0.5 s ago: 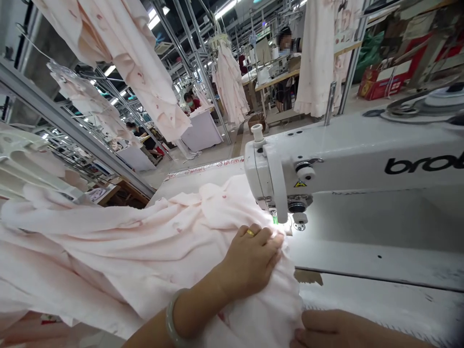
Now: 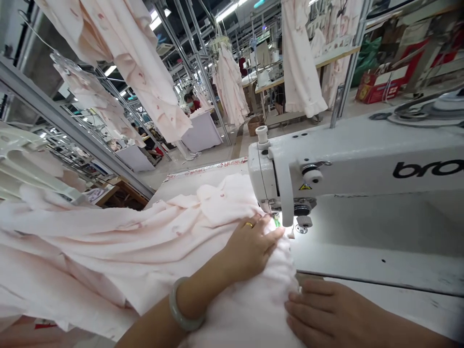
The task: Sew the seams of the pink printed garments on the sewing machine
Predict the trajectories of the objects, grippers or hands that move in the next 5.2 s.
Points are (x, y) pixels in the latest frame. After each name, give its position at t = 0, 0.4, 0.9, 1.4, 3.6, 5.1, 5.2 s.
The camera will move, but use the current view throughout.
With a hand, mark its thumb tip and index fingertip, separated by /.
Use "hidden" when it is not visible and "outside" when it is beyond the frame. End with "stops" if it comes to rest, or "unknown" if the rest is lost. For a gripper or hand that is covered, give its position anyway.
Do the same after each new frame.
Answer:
large pink printed garment: (174, 249) (173, 250) (173, 251) (171, 243) (177, 228) (183, 231) (185, 231)
left hand: (274, 242)/(281, 231) (250, 236)/(253, 244) (275, 257)/(284, 247) (276, 247)/(280, 239) (273, 227)/(258, 238) (274, 260)/(282, 258) (274, 258)/(284, 256)
right hand: (308, 326)/(286, 329) (328, 328)/(287, 313) (304, 313)/(286, 321) (298, 276)/(284, 288) (291, 261)/(288, 269) (293, 249)/(285, 251) (294, 248)/(284, 249)

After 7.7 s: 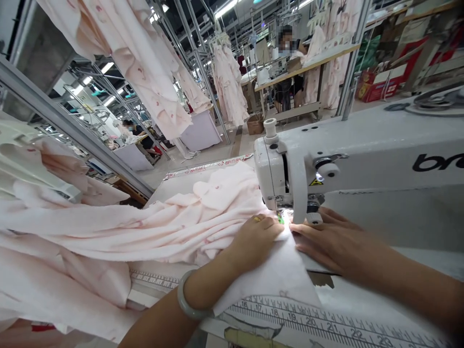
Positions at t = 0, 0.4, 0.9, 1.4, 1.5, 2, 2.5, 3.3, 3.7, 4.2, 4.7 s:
left hand: (272, 234)/(283, 231) (277, 239)/(287, 235) (278, 233)/(282, 231) (259, 241)/(261, 248) (277, 253)/(269, 263) (273, 265)/(284, 250) (285, 261)/(293, 256) (277, 251)/(275, 250) (285, 252)/(276, 260) (287, 251)/(282, 254) (283, 240)/(287, 243)
right hand: (300, 242)/(293, 234) (303, 243)/(289, 235) (302, 245)/(287, 238) (311, 294)/(288, 291) (310, 301)/(291, 301) (324, 324)/(294, 314) (324, 321)/(321, 329) (316, 308)/(286, 282) (307, 274)/(303, 279) (302, 270)/(305, 275) (301, 261)/(290, 255)

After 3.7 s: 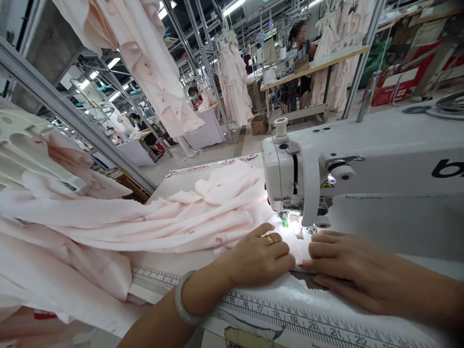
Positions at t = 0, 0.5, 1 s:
left hand: (289, 254)/(279, 261) (290, 252)/(285, 256) (286, 242)/(290, 244)
right hand: (310, 276)/(306, 282) (306, 273)/(308, 278) (304, 263)/(293, 257)

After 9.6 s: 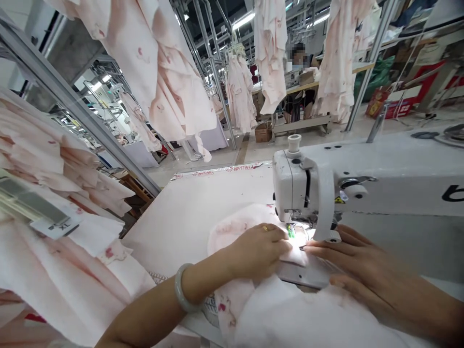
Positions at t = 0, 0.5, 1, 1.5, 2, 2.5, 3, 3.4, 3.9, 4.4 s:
curved pink printed fabric piece: (254, 295) (252, 284) (253, 286) (255, 281) (252, 275) (250, 274) (256, 286) (255, 303) (252, 283) (255, 288)
left hand: (277, 253)/(287, 253) (277, 243)/(292, 246) (279, 248)/(292, 250) (273, 239)/(288, 237) (271, 231)/(284, 231) (272, 275)/(271, 247) outside (287, 278)/(283, 269) (287, 247)/(281, 242) (284, 264)/(296, 257)
right hand: (323, 278)/(295, 251) (316, 267)/(299, 245) (313, 281)/(291, 241) (318, 271)/(300, 248) unknown

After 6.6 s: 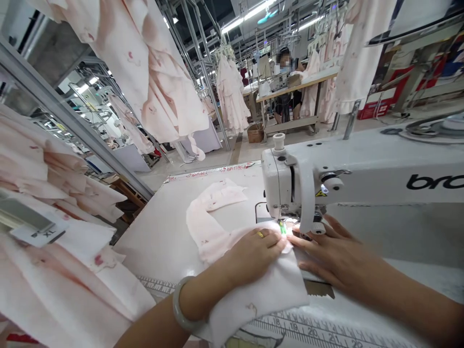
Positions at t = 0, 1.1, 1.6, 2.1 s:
curved pink printed fabric piece: (246, 269) (244, 250) (246, 246) (236, 250)
left hand: (274, 250)/(286, 243) (267, 234)/(278, 232) (260, 228)/(268, 221) (185, 266)/(185, 269)

